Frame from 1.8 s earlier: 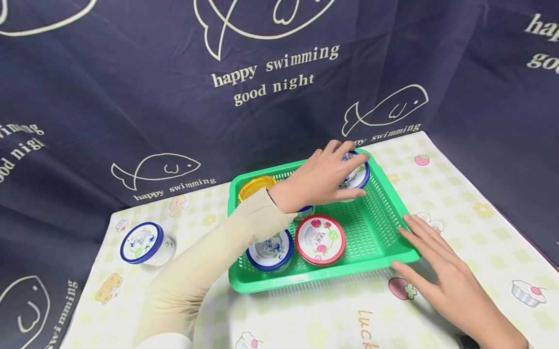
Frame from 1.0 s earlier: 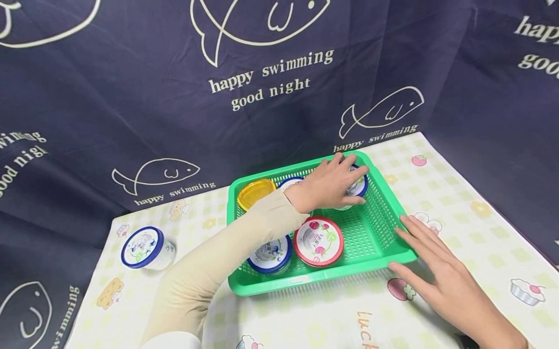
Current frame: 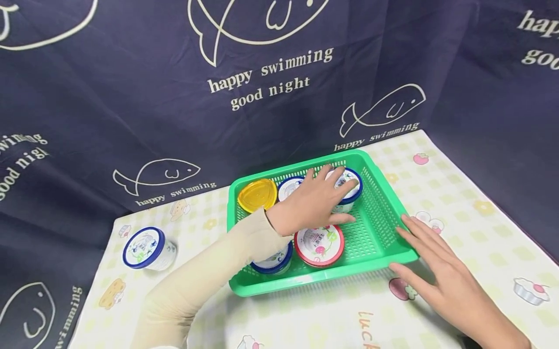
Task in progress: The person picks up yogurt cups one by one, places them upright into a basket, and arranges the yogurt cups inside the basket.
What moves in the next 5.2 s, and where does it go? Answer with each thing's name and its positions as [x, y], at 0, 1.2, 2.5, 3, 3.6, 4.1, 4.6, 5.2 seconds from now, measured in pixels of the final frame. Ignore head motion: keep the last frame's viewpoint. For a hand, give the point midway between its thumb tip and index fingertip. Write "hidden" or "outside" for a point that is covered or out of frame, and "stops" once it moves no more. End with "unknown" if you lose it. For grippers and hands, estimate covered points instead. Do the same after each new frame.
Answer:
left hand: [362, 201] [314, 206] [254, 211] [229, 216] [193, 232] [172, 234] [162, 234] [161, 231]

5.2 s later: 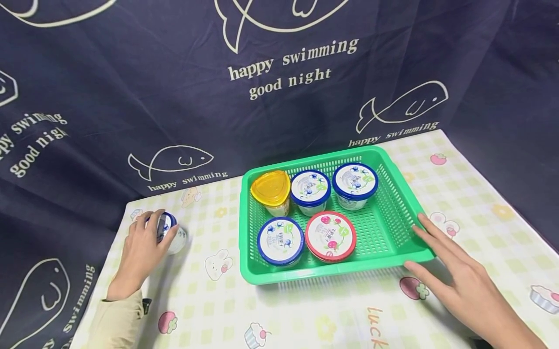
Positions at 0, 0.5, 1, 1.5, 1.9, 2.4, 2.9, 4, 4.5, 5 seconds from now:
blue-lidded yogurt cup: [163, 232] [161, 230] [172, 217] [200, 211] [215, 208] [245, 205] [289, 203] [366, 209] [393, 214] [404, 222]
left hand: [174, 219] [172, 217] [185, 207] [217, 202] [234, 201] [266, 199] [316, 205] [392, 214] [417, 222] [431, 226]
right hand: [418, 247] [416, 246] [417, 247] [416, 247] [417, 246] [417, 247] [417, 247] [418, 248] [419, 250] [434, 244]

